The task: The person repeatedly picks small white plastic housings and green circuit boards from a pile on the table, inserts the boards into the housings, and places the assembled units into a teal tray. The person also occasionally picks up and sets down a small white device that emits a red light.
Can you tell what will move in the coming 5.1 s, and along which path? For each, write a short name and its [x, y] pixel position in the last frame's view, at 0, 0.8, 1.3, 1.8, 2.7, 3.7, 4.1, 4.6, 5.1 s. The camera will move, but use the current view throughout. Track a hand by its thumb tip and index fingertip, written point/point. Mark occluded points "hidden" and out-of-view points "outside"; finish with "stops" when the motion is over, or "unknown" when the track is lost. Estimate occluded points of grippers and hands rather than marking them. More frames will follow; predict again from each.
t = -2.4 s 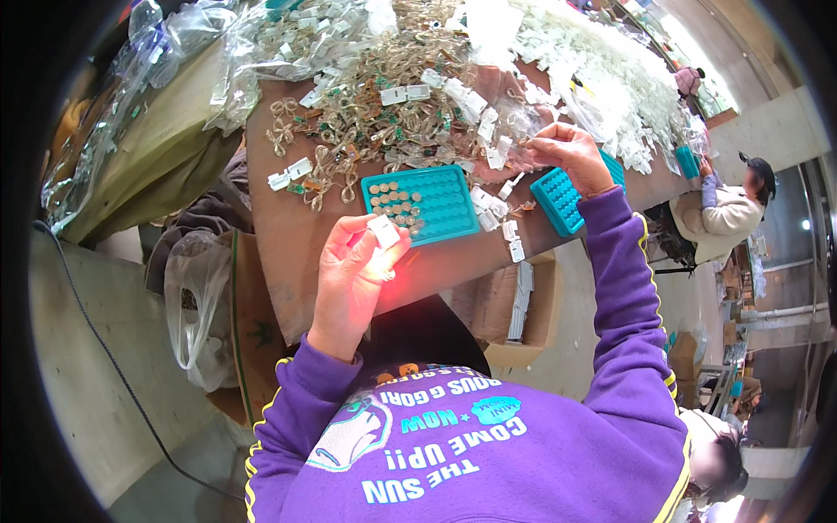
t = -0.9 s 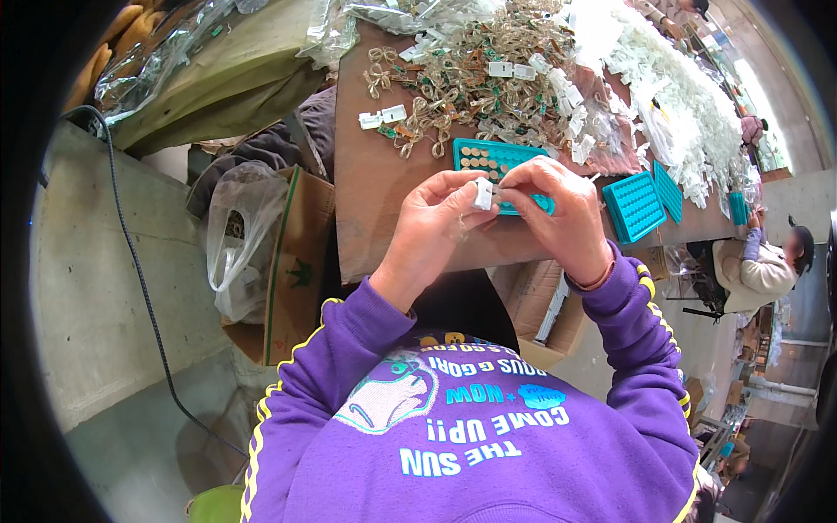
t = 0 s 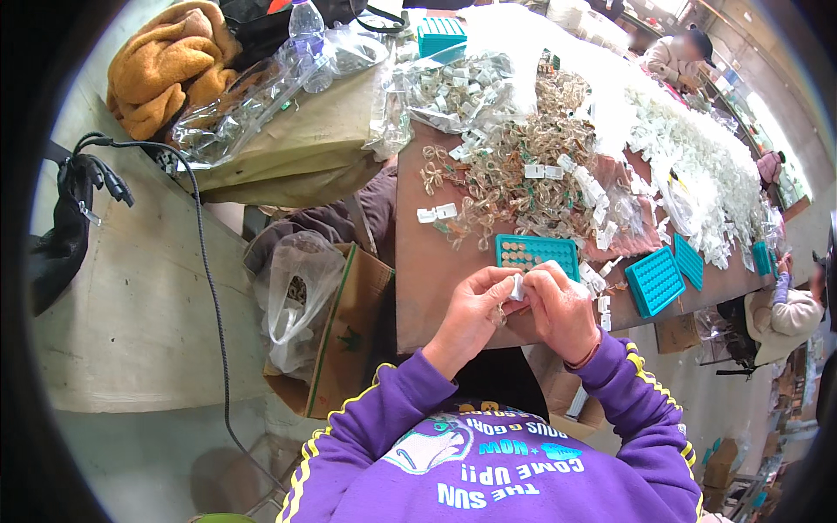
green circuit board with coiled LED wire: [433, 154] [433, 155] [419, 144] [502, 272] [545, 294] [550, 298] [546, 319] [542, 320] [534, 312]
left hand: [504, 279]/[519, 272] [432, 149]/[434, 136] [429, 143]/[424, 140] [503, 249]/[496, 245] [525, 306]/[530, 302] [539, 320]/[546, 321] [530, 316]/[542, 328] [539, 330]/[542, 338] [533, 316]/[537, 312]
right hand: [530, 289]/[531, 285] [582, 308]/[583, 303] [570, 319]/[569, 314] [537, 279]/[549, 244] [557, 294]/[552, 278] [562, 292]/[548, 276] [559, 291]/[543, 277] [556, 294]/[540, 282] [539, 302]/[537, 286]

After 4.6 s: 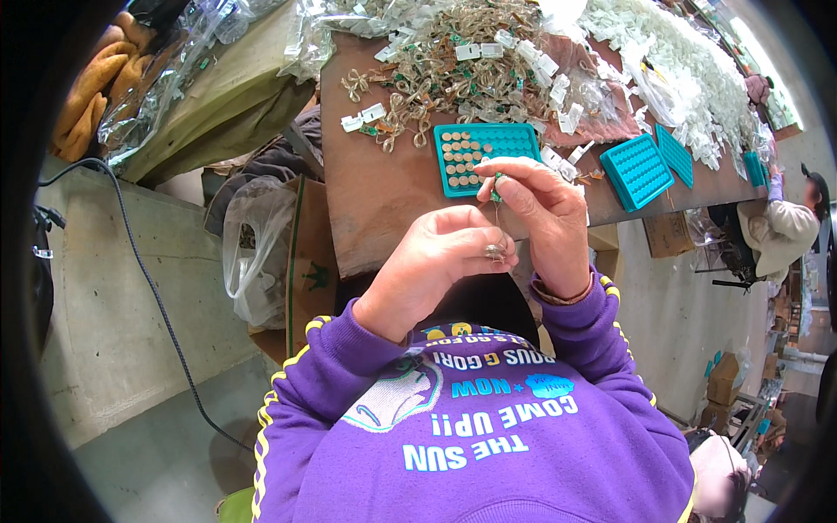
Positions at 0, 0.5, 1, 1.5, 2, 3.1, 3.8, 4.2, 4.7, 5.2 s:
green circuit board with coiled LED wire: [496, 216] [485, 208] [487, 193] [491, 188] [502, 187] [519, 184] [495, 187] [504, 263] [517, 248] [504, 242]
white hinged plastic housing: [364, 118] [364, 118] [364, 118] [364, 118] [364, 117] [387, 129] [487, 173] [513, 200] [500, 192] [484, 186]
left hand: [490, 228]/[497, 238] [481, 211]/[487, 206] [480, 223]/[482, 224] [482, 226]/[483, 227] [356, 125]/[356, 110] [384, 143]/[381, 129] [484, 196]/[474, 182] [502, 220]/[495, 204] [495, 208]/[486, 196] [478, 201]/[470, 194]
right hand: [504, 181]/[483, 169] [485, 193]/[478, 173] [494, 179]/[477, 163] [496, 180]/[482, 162] [512, 193]/[507, 176] [536, 174]/[519, 165] [501, 197]/[498, 195] [517, 223]/[517, 220] [517, 221]/[516, 222] [501, 223]/[502, 218]

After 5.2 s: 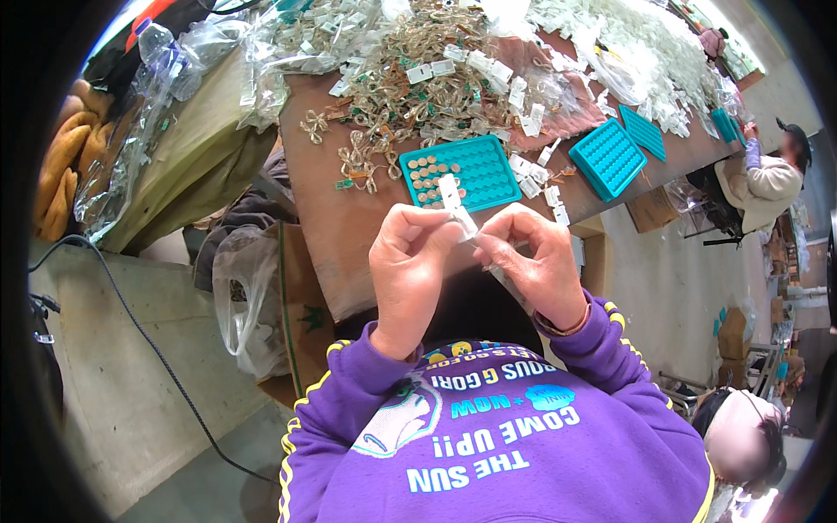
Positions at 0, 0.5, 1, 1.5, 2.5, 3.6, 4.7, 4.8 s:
green circuit board with coiled LED wire: [487, 261] [449, 260] [439, 253] [430, 246] [438, 249] [419, 246] [427, 260] [429, 263]
white hinged plastic housing: [458, 211] [436, 207] [404, 187] [411, 187] [423, 193] [400, 187] [418, 203] [421, 205]
silver button cell battery: hidden hidden hidden [457, 170] [429, 202] [413, 199] [430, 217] [433, 219]
silver button cell battery: hidden hidden hidden hidden hidden [439, 162] [429, 209] [432, 211]
left hand: [454, 227]/[445, 221] [419, 218]/[428, 214] [392, 201]/[397, 195] [399, 201]/[409, 192] [417, 202]/[426, 194] [390, 198]/[401, 186] [408, 207]/[418, 195] [411, 210]/[421, 197]
right hand: [480, 244]/[481, 238] [454, 248]/[453, 243] [459, 183]/[466, 176] [463, 165]/[461, 159] [450, 205]/[441, 196] [444, 157]/[441, 149] [439, 195]/[429, 167] [440, 192]/[429, 166]

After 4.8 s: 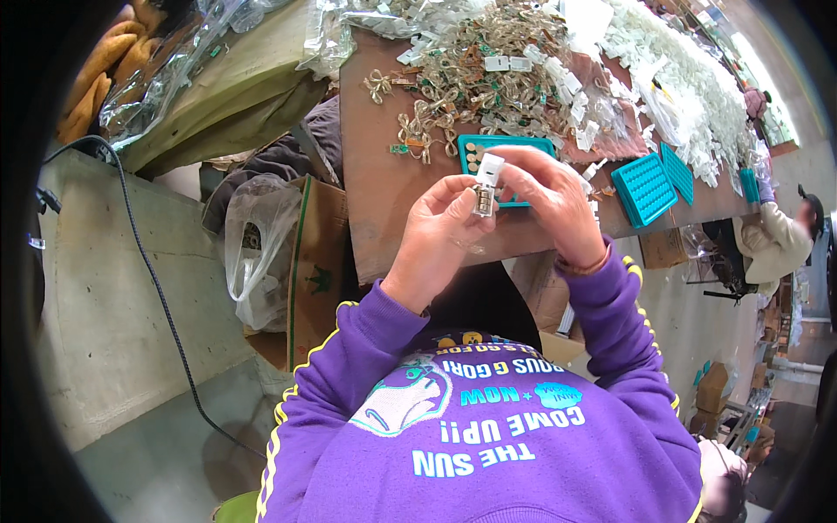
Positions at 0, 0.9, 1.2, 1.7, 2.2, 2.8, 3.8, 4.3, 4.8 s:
green circuit board with coiled LED wire: [471, 245] [478, 246] [480, 232] [475, 229] [483, 226] [472, 230] [474, 232] stops
white hinged plastic housing: [487, 184] [492, 207] [477, 181] [463, 182] [470, 188] [481, 182] [487, 187] stops
small clear plastic tab: hidden hidden hidden [615, 137] [612, 131] [495, 167] [499, 177] [498, 185] hidden
left hand: [466, 188]/[477, 179] [469, 205]/[496, 195] [451, 181]/[465, 169] [444, 183]/[454, 169] [449, 184]/[457, 169] [460, 176]/[473, 169] [469, 176]/[483, 170] stops
right hand: [499, 178]/[492, 151] [498, 222]/[500, 201] [540, 218]/[550, 182] [614, 139]/[617, 136] [623, 132]/[620, 128] [521, 175]/[511, 166] [510, 179]/[518, 167] [510, 185]/[510, 180] [507, 187]/[515, 183]

